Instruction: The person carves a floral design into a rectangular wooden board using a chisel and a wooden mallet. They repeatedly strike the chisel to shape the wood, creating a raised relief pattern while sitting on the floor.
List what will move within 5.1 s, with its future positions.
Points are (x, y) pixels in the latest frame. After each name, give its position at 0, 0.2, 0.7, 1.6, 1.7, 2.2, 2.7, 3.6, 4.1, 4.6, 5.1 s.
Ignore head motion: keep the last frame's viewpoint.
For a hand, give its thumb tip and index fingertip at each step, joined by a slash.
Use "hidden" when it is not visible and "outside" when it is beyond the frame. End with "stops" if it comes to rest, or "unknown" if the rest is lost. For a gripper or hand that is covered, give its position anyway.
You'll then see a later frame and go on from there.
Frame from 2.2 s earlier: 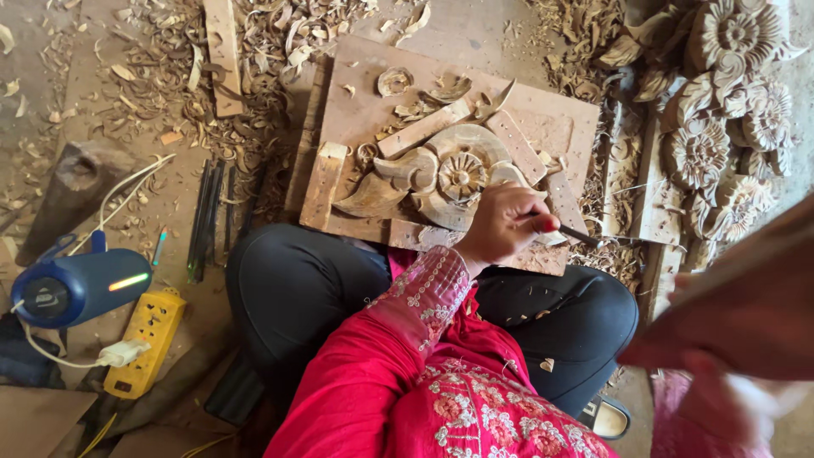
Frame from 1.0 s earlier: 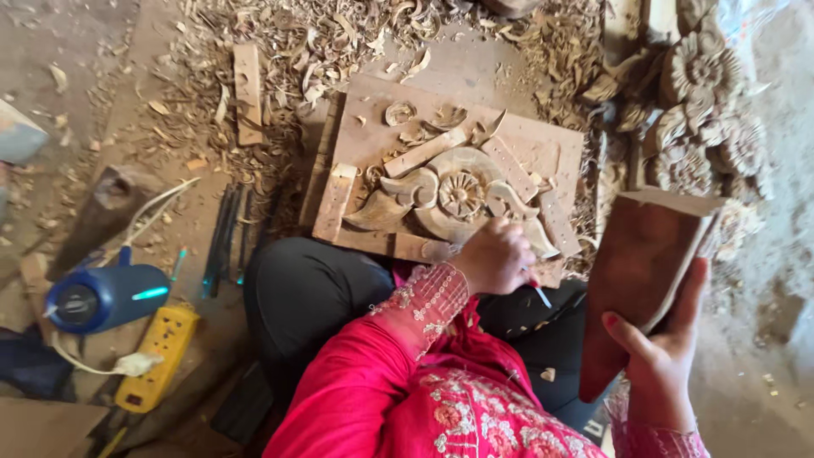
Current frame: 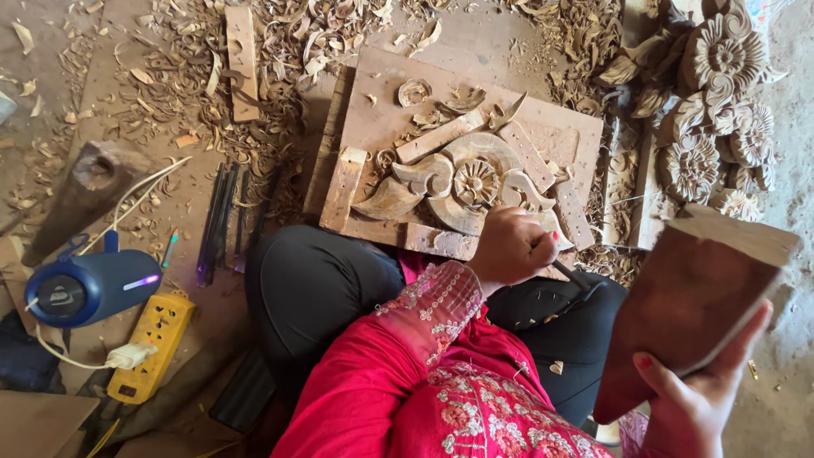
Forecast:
tapered wooden mallet: (680, 312) (718, 336) (603, 309) (565, 249) (563, 247) (561, 245) (641, 213) (616, 210) (616, 202) (617, 208) (617, 149)
thin dark metal chisel: (541, 252) (541, 253) (526, 234) (419, 205) (421, 215) (438, 220) (470, 206) (428, 197) (406, 192) (420, 190) hidden
left hand: (551, 240)/(532, 252) (549, 238)/(528, 252) (540, 229)/(522, 246) (449, 205)/(445, 198) (444, 209)/(435, 202) (460, 210)/(450, 203) (482, 196)/(477, 194) (447, 172)/(440, 174) (426, 188)/(419, 187) (438, 187)/(432, 184) (450, 180)/(449, 171)
right hand: (634, 363)/(758, 300) (638, 376)/(743, 314) (589, 373)/(625, 322) (552, 296)/(599, 239) (547, 296)/(592, 239) (541, 298)/(589, 233) (587, 273)/(698, 208) (597, 236)/(572, 271) (615, 231)/(658, 203) (626, 229)/(675, 209) (590, 178)/(611, 145)

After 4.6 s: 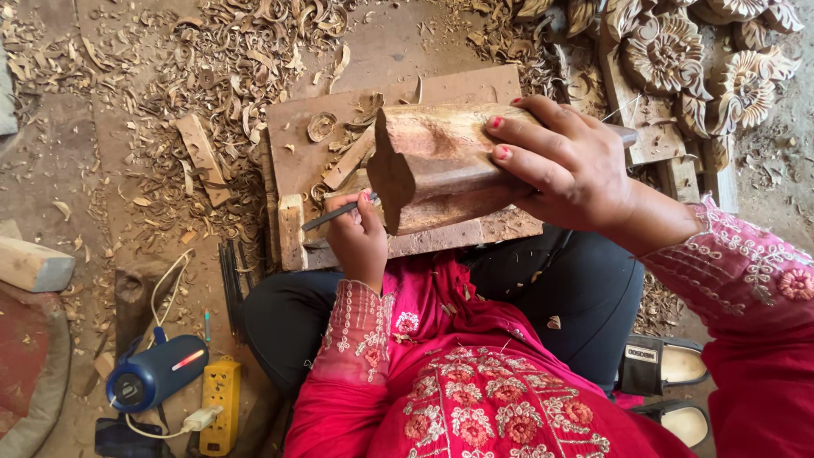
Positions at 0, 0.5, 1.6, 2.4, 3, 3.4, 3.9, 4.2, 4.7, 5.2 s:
tapered wooden mallet: (468, 162) (400, 122) (490, 145) (594, 207) (600, 207) (630, 192) (629, 196) (616, 160) (610, 152) (590, 140)
thin dark metal chisel: (348, 207) hidden (347, 205) (480, 181) (467, 173) (479, 177) (477, 174) (476, 168) (471, 173) (463, 170)
left hand: (364, 198)/(357, 197) (376, 186)/(372, 179) (362, 190)/(373, 189) (516, 180)/(510, 175) (507, 168)/(501, 171) (515, 171)/(502, 173) (511, 171)/(501, 173) (505, 163)/(491, 170) (503, 168)/(490, 172) (492, 157)/(481, 164)
right hand: (504, 173)/(497, 145) (420, 149)/(354, 132) (521, 191)/(529, 114) (591, 260)/(639, 188) (594, 258)/(650, 182) (600, 246)/(689, 162) (601, 253)/(689, 167) (575, 237)/(657, 131) (569, 234)/(639, 124) (556, 222)/(628, 107)

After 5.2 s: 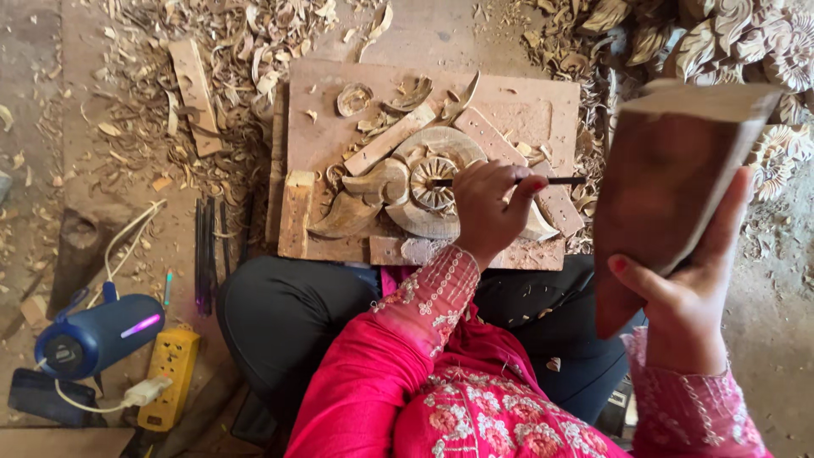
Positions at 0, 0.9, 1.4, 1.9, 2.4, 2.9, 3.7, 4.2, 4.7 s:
tapered wooden mallet: (668, 191) (634, 211) (597, 232) (595, 233) (567, 48) (585, 78) (531, 230) (528, 273) (464, 336)
thin dark metal chisel: (509, 182) (453, 192) (408, 110) (426, 110) (447, 107) (447, 153) (429, 242) (444, 242) (435, 229)
left hand: (548, 178)/(528, 180) (463, 182)/(469, 188) (433, 143)/(424, 136) (441, 144)/(430, 135) (452, 146)/(443, 140) (441, 171)/(438, 162) (442, 218)/(436, 215) (445, 209)/(440, 213) (447, 207)/(440, 202)
right hand: (608, 268)/(715, 165) (593, 278)/(693, 177) (568, 280)/(651, 200) (566, 278)/(649, 199) (566, 114)/(640, 18) (567, 151)/(679, 52) (529, 284)/(575, 215) (522, 323)/(563, 272) (494, 386)/(487, 363)

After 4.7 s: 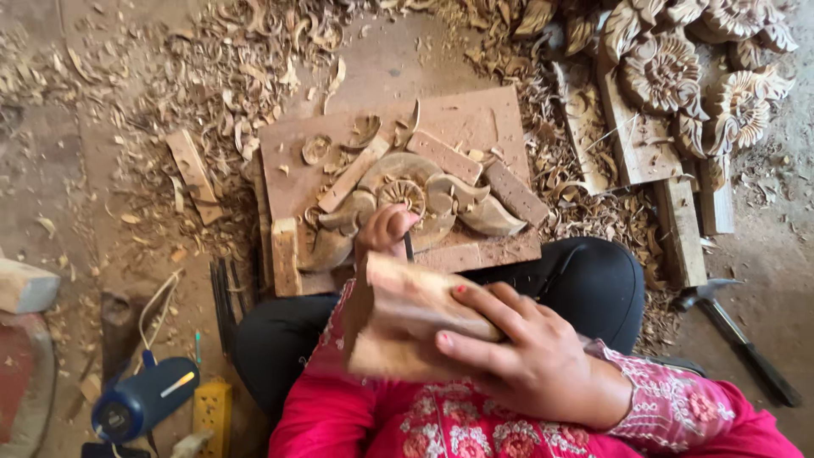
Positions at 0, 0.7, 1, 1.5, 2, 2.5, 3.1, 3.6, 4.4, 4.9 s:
tapered wooden mallet: (426, 324) (501, 262) (513, 241) (512, 227) (455, 116) (541, 230) (530, 237) (507, 242) (533, 234) (524, 232)
thin dark metal chisel: (408, 242) (313, 215) (365, 176) (384, 166) (397, 180) (391, 222) (459, 237) (99, 370) (227, 311) hidden
left hand: (415, 219)/(408, 217) (347, 212)/(340, 209) (388, 179)/(379, 179) (398, 175)/(390, 173) (402, 189)/(399, 189) (402, 217)/(402, 224) (451, 256)/(454, 264) (119, 376)/(132, 366) (243, 299)/(232, 290) (228, 304)/(232, 303)
right hand: (471, 369)/(439, 341) (514, 316)/(524, 240) (518, 299)/(542, 223) (518, 283)/(549, 202) (482, 166)/(505, 99) (535, 284)/(583, 207) (531, 294)/(575, 215) (500, 293)/(549, 228) (523, 277)/(577, 221) (513, 274)/(565, 217)

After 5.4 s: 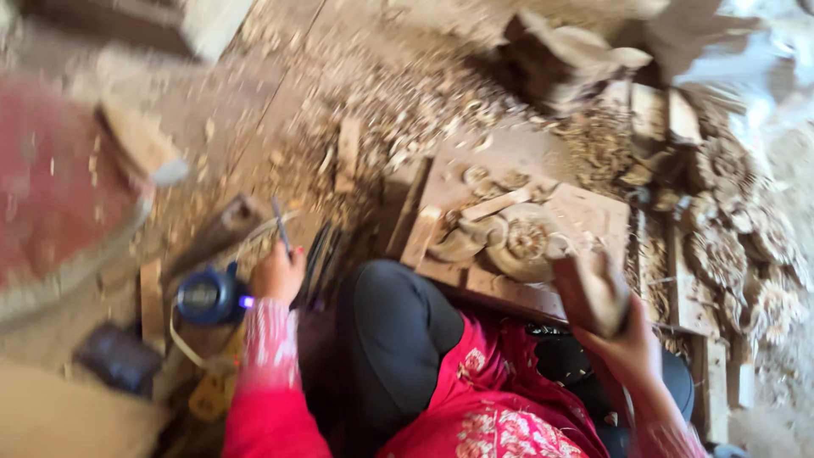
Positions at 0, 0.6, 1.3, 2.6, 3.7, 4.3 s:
tapered wooden mallet: (591, 299) (631, 265) stops
thin dark metal chisel: (284, 235) (355, 249) (457, 269) (478, 287) (464, 242) (472, 277)
wooden board with floral carving: (519, 242) (519, 242) (519, 242) (519, 242) (519, 242) (547, 241)
left hand: (297, 251)/(287, 252) (487, 305)/(492, 262) (466, 283)/(484, 263) (484, 279)/(474, 279) (484, 234)/(468, 231) (484, 297)/(473, 242)
right hand: (577, 330)/(624, 288) (618, 291)/(655, 263) (593, 327)/(628, 308) (722, 427)/(672, 399) outside/(794, 378) (650, 269)/(665, 250)

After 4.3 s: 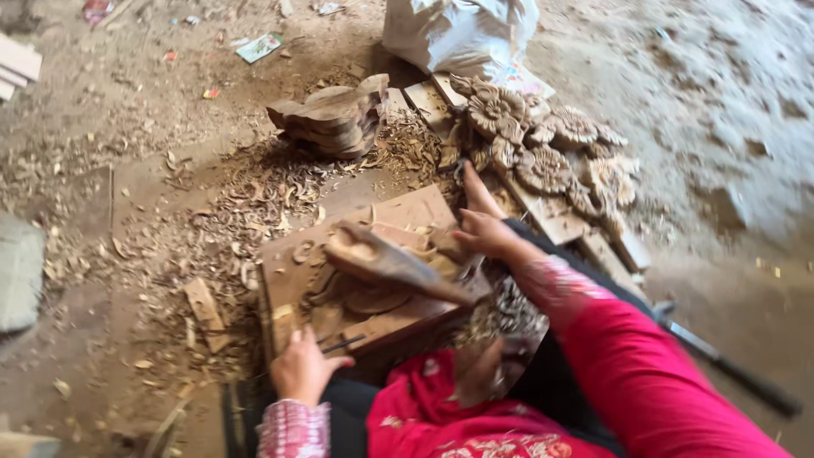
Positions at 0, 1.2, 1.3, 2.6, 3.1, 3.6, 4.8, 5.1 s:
tapered wooden mallet: (392, 265) (392, 265) (392, 265) (472, 241) (467, 238) (448, 243) (404, 237) (418, 240)
thin dark metal chisel: (324, 351) (344, 361) (343, 363) (335, 315) (336, 319) (399, 269) (391, 273) (398, 275)
wooden board with floral carving: (371, 274) (389, 289) (384, 288) (352, 271) stops
left hand: (346, 358)/(306, 325) (330, 360)/(324, 342) (336, 363)/(322, 337) (351, 294)/(335, 283) (354, 303)/(339, 294) (435, 268)/(429, 259) (404, 262)/(409, 269) (404, 271)/(408, 279)
right hand: (454, 235)/(459, 212) (434, 221)/(448, 200) (427, 224)/(439, 198) (493, 270)/(520, 230) (491, 271)/(515, 225) (488, 283)/(494, 225) (462, 294)/(469, 208) (479, 302)/(474, 224)

